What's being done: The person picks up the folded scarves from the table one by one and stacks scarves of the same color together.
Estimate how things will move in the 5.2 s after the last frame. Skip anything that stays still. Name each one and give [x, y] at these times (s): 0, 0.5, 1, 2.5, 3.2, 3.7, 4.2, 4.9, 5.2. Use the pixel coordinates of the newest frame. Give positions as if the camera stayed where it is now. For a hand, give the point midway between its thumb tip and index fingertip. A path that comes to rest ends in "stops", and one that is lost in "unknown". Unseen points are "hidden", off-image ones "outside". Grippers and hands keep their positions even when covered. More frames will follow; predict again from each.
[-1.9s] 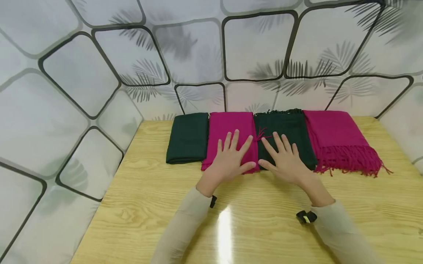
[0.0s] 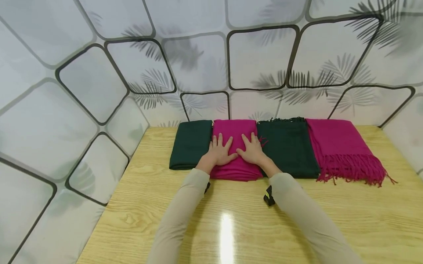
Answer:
narrow folded magenta scarf: [235, 148] [235, 148] [235, 148] [232, 149] [232, 151] [232, 151] [231, 153] [225, 158] [221, 162]
right hand: [240, 141] [239, 144] [239, 145] [236, 142] [237, 142] [237, 141] [236, 143] [231, 148] [227, 152]

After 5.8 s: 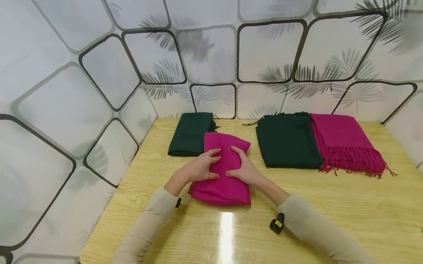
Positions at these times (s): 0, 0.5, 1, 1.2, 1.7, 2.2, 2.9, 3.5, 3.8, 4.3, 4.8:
narrow folded magenta scarf: [223, 167] [223, 174] [225, 177] [224, 177] [222, 180] stops
left hand: [220, 167] [218, 176] [219, 179] [219, 180] [216, 184] stops
right hand: [228, 159] [229, 166] [233, 172] [231, 173] [228, 176] [228, 176] [229, 176] [230, 177] [231, 177] [233, 178] [238, 185]

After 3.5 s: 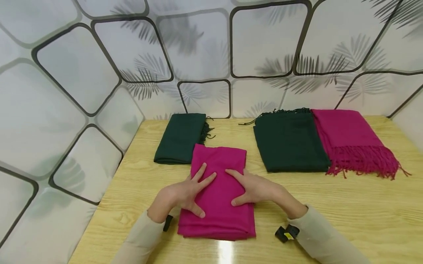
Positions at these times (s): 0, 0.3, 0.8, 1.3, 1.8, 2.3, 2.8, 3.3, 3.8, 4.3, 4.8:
right hand: [228, 186] [229, 186] [231, 187] [237, 196] [243, 208] [262, 195] [279, 161] [294, 139] [299, 136] [297, 138] [294, 137]

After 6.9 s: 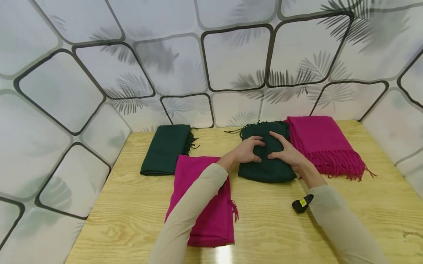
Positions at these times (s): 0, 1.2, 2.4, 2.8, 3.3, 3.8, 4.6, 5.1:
wide dark green fringed scarf: [266, 151] [265, 144] [269, 162] [268, 171] [266, 179] [269, 190] [272, 197] [274, 198]
left hand: [263, 151] [259, 137] [265, 158] [264, 166] [261, 177] [261, 194] [265, 205] [268, 205]
right hand: [269, 143] [273, 131] [279, 148] [276, 157] [269, 167] [270, 179] [273, 192] [275, 195]

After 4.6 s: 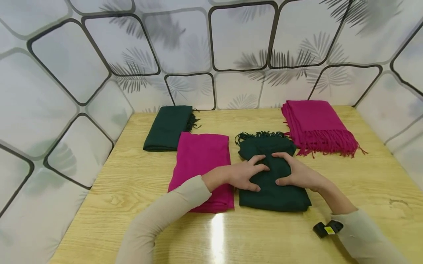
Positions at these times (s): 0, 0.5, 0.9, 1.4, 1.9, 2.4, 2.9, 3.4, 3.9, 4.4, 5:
left hand: [264, 179] [267, 179] [267, 179] [268, 179] [267, 178] [259, 179] [249, 172] [230, 160] [217, 151] [209, 145] [187, 135]
right hand: [272, 167] [275, 170] [274, 169] [275, 168] [278, 168] [281, 164] [286, 160] [283, 151] [279, 152] [276, 149] [245, 137]

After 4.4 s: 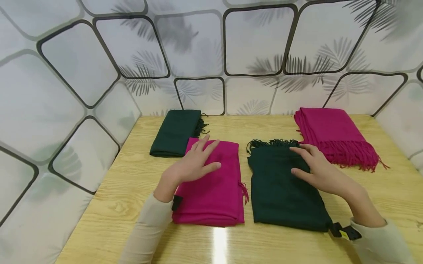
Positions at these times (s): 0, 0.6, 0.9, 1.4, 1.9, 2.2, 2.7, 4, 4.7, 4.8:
narrow folded dark green scarf: [176, 133] [176, 133] [176, 133] [176, 133] [176, 133] [176, 133] [176, 134] [175, 131] [171, 119] [172, 118]
left hand: [219, 153] [196, 141] [182, 131] [170, 122] [173, 125] [175, 130] [176, 133] [176, 128] [172, 113] [173, 113]
right hand: [290, 160] [258, 146] [241, 137] [221, 129] [203, 124] [197, 124] [194, 125] [185, 121] [181, 107] [183, 106]

